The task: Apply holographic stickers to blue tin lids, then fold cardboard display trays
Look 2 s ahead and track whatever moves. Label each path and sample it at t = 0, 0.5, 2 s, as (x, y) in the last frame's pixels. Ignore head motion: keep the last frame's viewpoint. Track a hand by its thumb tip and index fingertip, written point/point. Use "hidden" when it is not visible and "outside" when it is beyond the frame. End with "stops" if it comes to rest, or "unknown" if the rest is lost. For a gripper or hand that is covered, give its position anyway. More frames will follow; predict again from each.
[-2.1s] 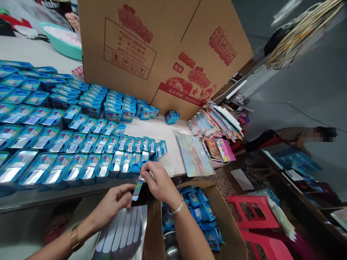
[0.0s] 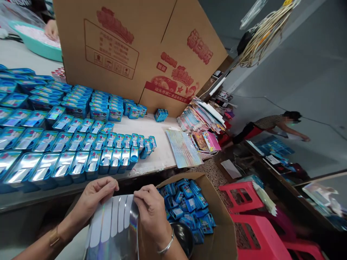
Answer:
holographic sticker sheet: (113, 230) (111, 224) (147, 189)
holographic sticker strip: (134, 211) (133, 209) (134, 157)
left hand: (117, 181)/(116, 192) (111, 172)/(110, 185) (137, 161)/(136, 175)
right hand: (138, 198)/(131, 196) (139, 201)/(131, 195) (134, 151)/(134, 152)

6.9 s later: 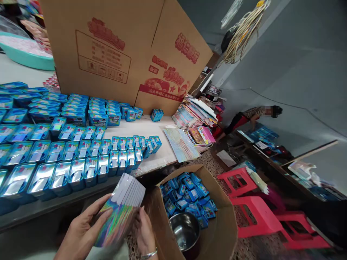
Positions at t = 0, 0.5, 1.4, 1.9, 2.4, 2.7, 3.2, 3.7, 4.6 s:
holographic sticker sheet: (120, 209) (131, 205) (139, 210) (122, 222) (118, 223) (116, 218) (129, 211) (160, 193) (169, 166)
holographic sticker strip: hidden hidden hidden hidden hidden hidden (132, 194) (164, 163) (161, 142)
left hand: (111, 210)/(112, 196) (106, 202)/(105, 187) (106, 218)/(111, 193) (83, 211)/(85, 210) (116, 191)/(123, 192) (117, 185)/(122, 185) (128, 179)/(130, 174) (157, 168)/(155, 164) (164, 145)/(164, 151)
right hand: (144, 208)/(136, 206) (161, 204)/(157, 206) (176, 207)/(177, 197) (166, 202)/(167, 205) (120, 198)/(115, 190) (123, 197)/(116, 190) (140, 188)/(135, 190) (164, 152)/(165, 154) (162, 137)/(162, 137)

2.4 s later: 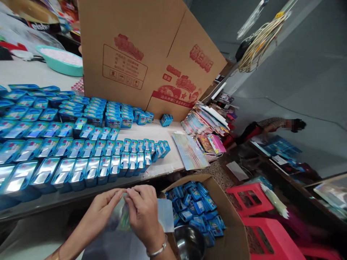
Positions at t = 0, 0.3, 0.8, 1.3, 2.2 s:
holographic sticker sheet: (126, 224) (124, 219) (137, 213) (166, 200) (176, 173)
holographic sticker strip: hidden hidden (141, 197) (174, 169) (170, 147)
left hand: (127, 191)/(132, 194) (128, 186)/(131, 186) (137, 181)/(139, 176) (165, 173)/(163, 169) (173, 150)/(172, 156)
right hand: (129, 199)/(125, 190) (132, 198)/(126, 191) (149, 192)/(144, 193) (174, 157)/(175, 160) (171, 142)/(171, 143)

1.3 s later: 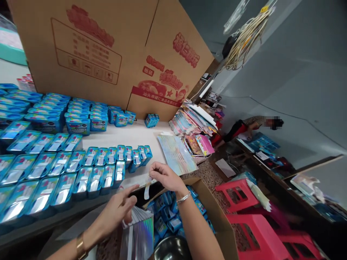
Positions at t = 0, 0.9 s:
holographic sticker sheet: (138, 233) (157, 186)
holographic sticker strip: (147, 189) (151, 154)
left hand: (138, 194)/(139, 185) (154, 158)/(154, 164)
right hand: (149, 173)/(151, 175) (152, 148)/(152, 148)

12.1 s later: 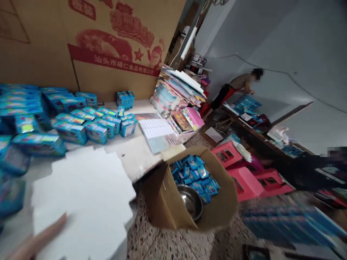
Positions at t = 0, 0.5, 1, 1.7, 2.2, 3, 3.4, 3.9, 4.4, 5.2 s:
stack of white cardboard tray blanks: hidden hidden (83, 214) (85, 241) (93, 207) (75, 217) stops
white and teal cardboard tray blank: hidden hidden hidden hidden (107, 194) (109, 189) (115, 196) (106, 188) (112, 182) (99, 184)

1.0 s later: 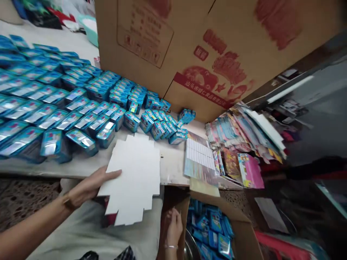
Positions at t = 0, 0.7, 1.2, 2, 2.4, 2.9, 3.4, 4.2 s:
stack of white cardboard tray blanks: (132, 177) (125, 195) (139, 177) (130, 175) stops
white and teal cardboard tray blank: hidden hidden (142, 175) (143, 172) (143, 181) (142, 170) (149, 169) (144, 164)
left hand: (123, 172)/(126, 170) (114, 182)/(116, 154) (123, 170)/(121, 156) (142, 163)/(138, 148) (151, 164)/(146, 150) (129, 156)/(121, 143) (131, 153)/(128, 143) (138, 140)/(142, 141)

